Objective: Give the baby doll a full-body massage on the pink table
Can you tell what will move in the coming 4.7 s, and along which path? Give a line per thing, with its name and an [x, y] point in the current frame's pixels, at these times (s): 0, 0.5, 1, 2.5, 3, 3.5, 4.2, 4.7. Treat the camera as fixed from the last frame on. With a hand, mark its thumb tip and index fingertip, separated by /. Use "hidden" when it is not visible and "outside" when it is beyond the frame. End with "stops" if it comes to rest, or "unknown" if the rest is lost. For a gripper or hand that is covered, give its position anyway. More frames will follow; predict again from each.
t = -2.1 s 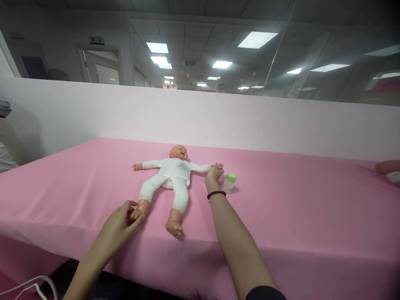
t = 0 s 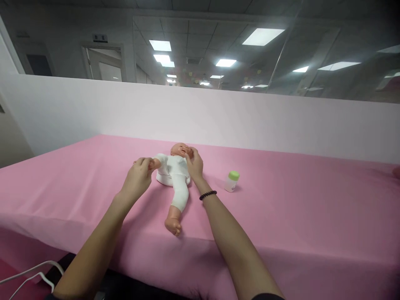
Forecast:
left hand: [150, 168]/[153, 165] [146, 174]/[148, 168] [134, 209]/[135, 200] [135, 213]/[137, 209] [144, 181]/[148, 181] [154, 173]/[161, 172] [135, 206]/[138, 201] [153, 172]/[161, 168]
right hand: [186, 154]/[188, 147] [187, 154]/[189, 148] [214, 165]/[215, 163] [216, 164]/[216, 162] [198, 150]/[200, 146] [181, 161]/[179, 153] [218, 164]/[216, 162] [184, 157]/[185, 150]

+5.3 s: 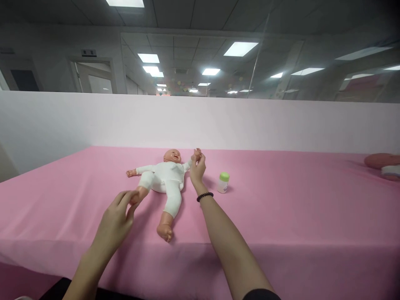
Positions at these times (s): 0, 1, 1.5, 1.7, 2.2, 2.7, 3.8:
left hand: [134, 202]/[139, 195] [148, 181]/[156, 179] [135, 214]/[137, 212] [136, 220]/[136, 217] [141, 215]/[139, 218] [137, 173]/[135, 169] [140, 163]/[136, 160]
right hand: [195, 156]/[197, 152] [171, 169]/[168, 163] [207, 161]/[208, 158] unknown

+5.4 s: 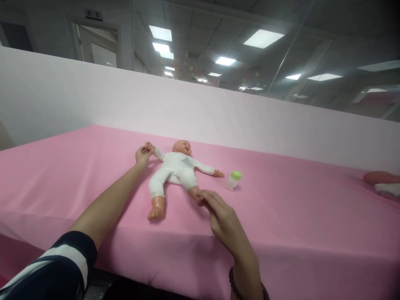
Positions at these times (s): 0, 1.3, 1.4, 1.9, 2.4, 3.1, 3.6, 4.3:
left hand: [155, 150]/[151, 147] [152, 151]/[148, 148] [158, 151]/[155, 147] [164, 156]/[166, 150] unknown
right hand: [212, 208]/[194, 196] [209, 226]/[190, 204] [207, 206]/[191, 188] [196, 187]/[183, 173] [204, 223]/[190, 214] [194, 186]/[184, 177] [204, 217]/[189, 210] [193, 184]/[182, 175]

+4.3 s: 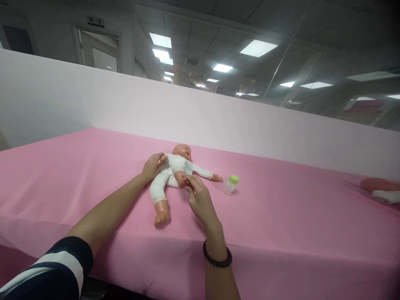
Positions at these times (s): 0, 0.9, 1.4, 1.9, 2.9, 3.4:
left hand: [163, 161]/[165, 156] [165, 164]/[170, 159] [157, 156]/[155, 150] [146, 155]/[142, 154] [149, 153]/[145, 152] [143, 159]/[136, 158]
right hand: [191, 188]/[180, 179] [195, 192]/[182, 184] [198, 200]/[186, 189] [207, 223]/[190, 208] [206, 216]/[194, 211] [203, 224]/[193, 221]

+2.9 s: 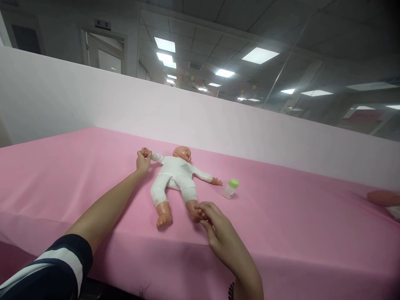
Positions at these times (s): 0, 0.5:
left hand: [150, 154]/[146, 153] [144, 160]/[137, 159]
right hand: [206, 219]/[194, 213] [202, 227]/[192, 224]

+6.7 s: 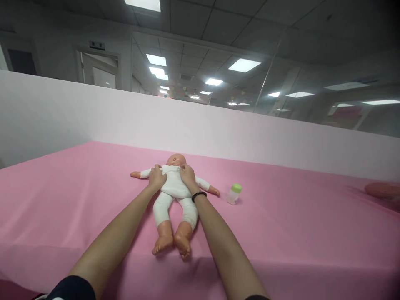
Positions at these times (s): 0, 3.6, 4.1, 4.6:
left hand: [164, 174]/[160, 167] [179, 186]/[182, 182] [174, 188]/[176, 184] [175, 189]/[178, 187]

